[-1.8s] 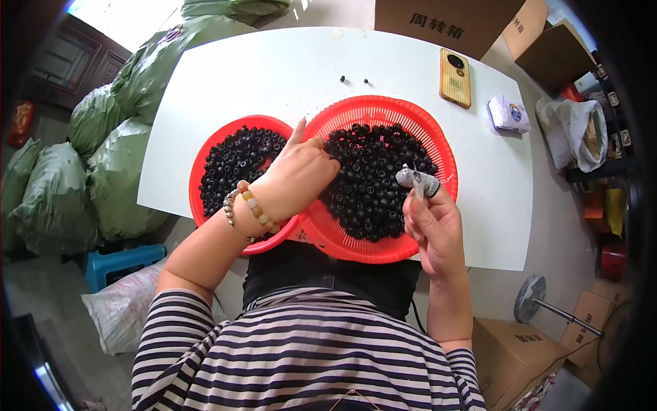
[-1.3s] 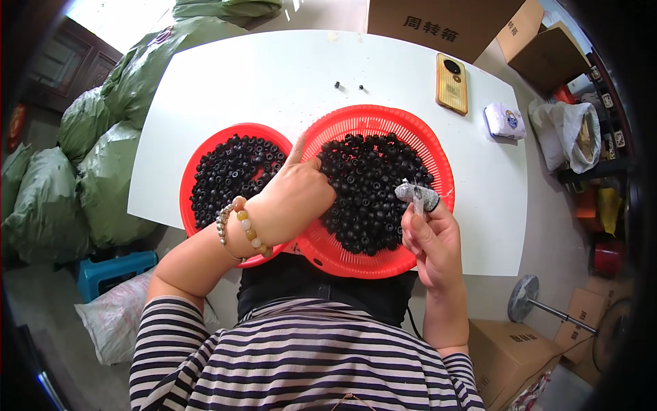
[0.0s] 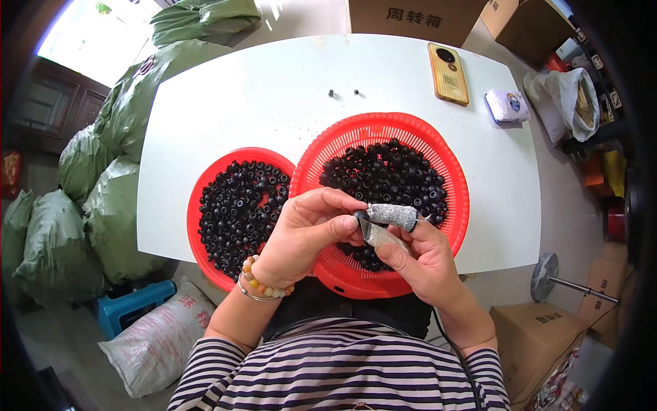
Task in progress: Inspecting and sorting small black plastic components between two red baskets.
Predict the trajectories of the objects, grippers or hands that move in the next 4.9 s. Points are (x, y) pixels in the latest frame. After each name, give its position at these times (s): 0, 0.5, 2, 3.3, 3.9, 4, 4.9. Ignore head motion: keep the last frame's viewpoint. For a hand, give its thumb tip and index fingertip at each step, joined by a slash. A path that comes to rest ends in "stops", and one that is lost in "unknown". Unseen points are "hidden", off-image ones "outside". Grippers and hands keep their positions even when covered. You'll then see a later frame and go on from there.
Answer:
small trimming knife with wrapped handle: (379, 235) (382, 235) (397, 202) (386, 228) (391, 193) (388, 201) (409, 200)
left hand: (351, 219)/(360, 202) (354, 215)/(362, 200) (348, 201)/(361, 209) (347, 194)/(363, 210) (355, 194)/(369, 215) (357, 196)/(372, 216) (331, 224)/(338, 215)
right hand: (384, 250)/(375, 221) (387, 249)/(377, 218) (406, 211)/(389, 194) (394, 239)/(380, 212) (403, 211)/(384, 195) (388, 213)/(376, 192) (407, 213)/(398, 193)

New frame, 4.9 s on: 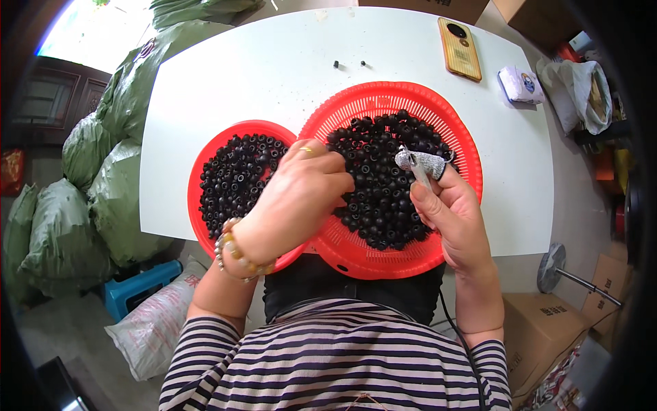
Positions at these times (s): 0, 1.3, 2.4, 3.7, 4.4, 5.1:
small trimming knife with wrapped handle: (419, 173) (396, 192) (389, 165) (390, 183) (404, 153) (390, 180)
small black plastic cap: hidden (370, 173) (372, 147) (365, 165) (372, 173) (363, 163)
left hand: (335, 199)/(342, 189) (367, 177)/(370, 165) (364, 149)/(368, 139) (352, 158)/(361, 164) (361, 156)/(374, 178) (348, 141)/(363, 167)
right hand: (417, 187)/(406, 165) (402, 206)/(387, 179) (395, 180)/(385, 150) (398, 196)/(383, 168) (392, 160)/(385, 151) (400, 190)/(382, 164)

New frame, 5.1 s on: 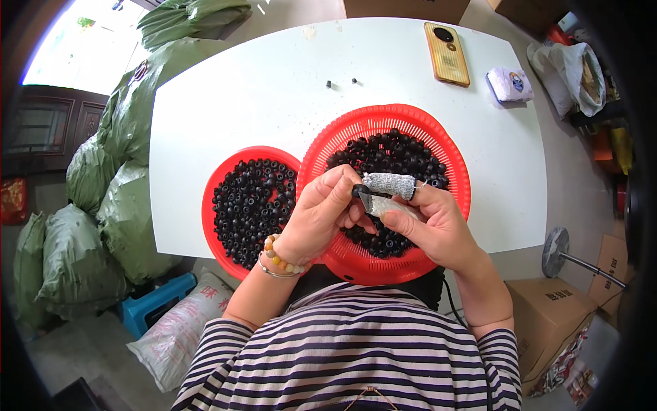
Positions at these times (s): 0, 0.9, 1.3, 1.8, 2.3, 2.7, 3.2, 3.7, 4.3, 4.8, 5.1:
small trimming knife with wrapped handle: (382, 207) (387, 188) (396, 163) (407, 186) (416, 186) (390, 221) (388, 219) (384, 218) (394, 192) (393, 183) (383, 210)
small black plastic cap: (359, 191) (367, 194) (340, 204) hidden hidden hidden hidden hidden hidden hidden hidden
left hand: (345, 173)/(359, 194) (355, 177)/(366, 198) (323, 187)/(339, 208) (294, 210)/(296, 199) (355, 202)/(356, 196) (360, 205)/(361, 188) (361, 205)/(363, 193) (362, 207)/(359, 198) (345, 190)/(355, 186) (346, 188)/(357, 189) (343, 184)/(355, 181)
right hand: (391, 215)/(375, 193) (398, 197)/(384, 185) (396, 174)/(385, 165) (405, 195)/(395, 181) (416, 197)/(404, 183) (394, 233)/(386, 209) (391, 233)/(381, 208) (388, 228)/(378, 205) (404, 201)/(391, 191) (399, 196)/(386, 184) (391, 221)/(378, 199)

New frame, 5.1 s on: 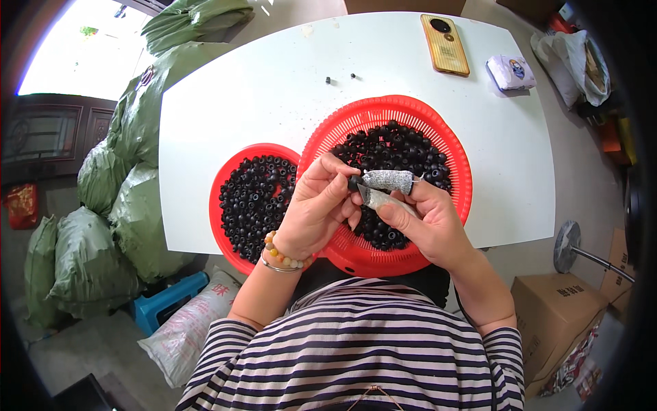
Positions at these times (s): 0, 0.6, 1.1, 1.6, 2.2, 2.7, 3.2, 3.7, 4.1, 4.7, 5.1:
small trimming knife with wrapped handle: (379, 199) (379, 196) (374, 199) (375, 191) (374, 193) (376, 195) (376, 200) (376, 199) (373, 192) (377, 175) (374, 191)
right hand: (387, 210)/(375, 189) (385, 206)/(372, 186) (383, 209)/(368, 188) (382, 200)/(368, 185) (385, 202)/(372, 181) (382, 205)/(369, 186) (385, 210)/(370, 188) (382, 209)/(370, 189) (378, 199)/(367, 185) (375, 177)/(366, 169) (387, 199)/(373, 184)

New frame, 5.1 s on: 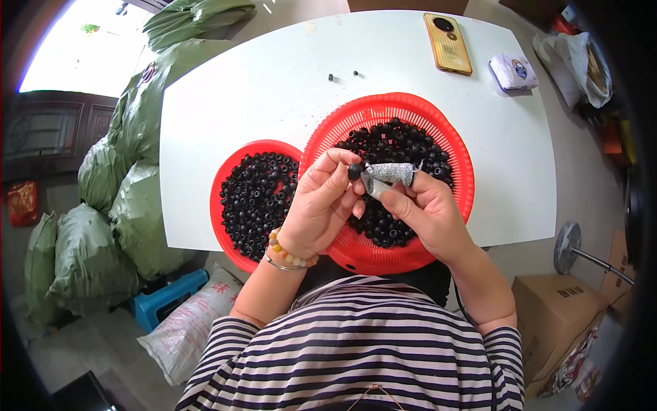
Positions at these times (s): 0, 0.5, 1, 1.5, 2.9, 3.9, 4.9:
small trimming knife with wrapped handle: (377, 188) (378, 190) (374, 185) (380, 178) (389, 163) (402, 175) (385, 202)
small black plastic cap: (354, 172) (357, 175) (357, 171) (358, 173) (310, 182) hidden hidden
left hand: (343, 165)/(353, 161) (348, 177)/(353, 164) (351, 174)/(352, 163) (352, 173)/(353, 163) (297, 174)/(308, 177) (353, 183)/(353, 178) (354, 178)/(363, 171)
right hand: (389, 196)/(376, 181) (388, 199)/(371, 182) (385, 191)/(372, 178) (394, 182)/(377, 178) (390, 175)/(382, 161) (410, 185)/(394, 176) (391, 213)/(380, 185)

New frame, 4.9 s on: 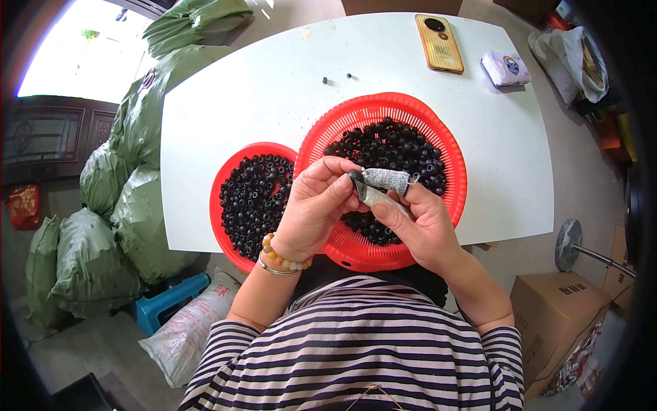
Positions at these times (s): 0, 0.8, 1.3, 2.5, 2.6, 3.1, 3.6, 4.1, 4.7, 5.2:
small trimming knife with wrapped handle: (376, 197) (373, 189) (378, 192) (377, 194) (377, 194) (375, 186) (377, 196) (382, 175) (375, 195) (385, 159)
left hand: (346, 176)/(355, 168) (352, 176)/(355, 165) (331, 161)/(352, 168) (343, 173)/(356, 174) (344, 174)/(354, 174) (334, 164)/(356, 176) (340, 173)/(355, 180) (338, 162)/(358, 184) (337, 165)/(357, 180) (340, 165)/(360, 189)
right hand: (381, 208)/(371, 182) (377, 199)/(368, 178) (383, 202)/(374, 177) (382, 204)/(371, 179) (381, 203)/(371, 180) (384, 196)/(371, 176) (383, 207)/(370, 182) (392, 185)/(377, 171) (383, 204)/(367, 180) (391, 172)/(377, 166)

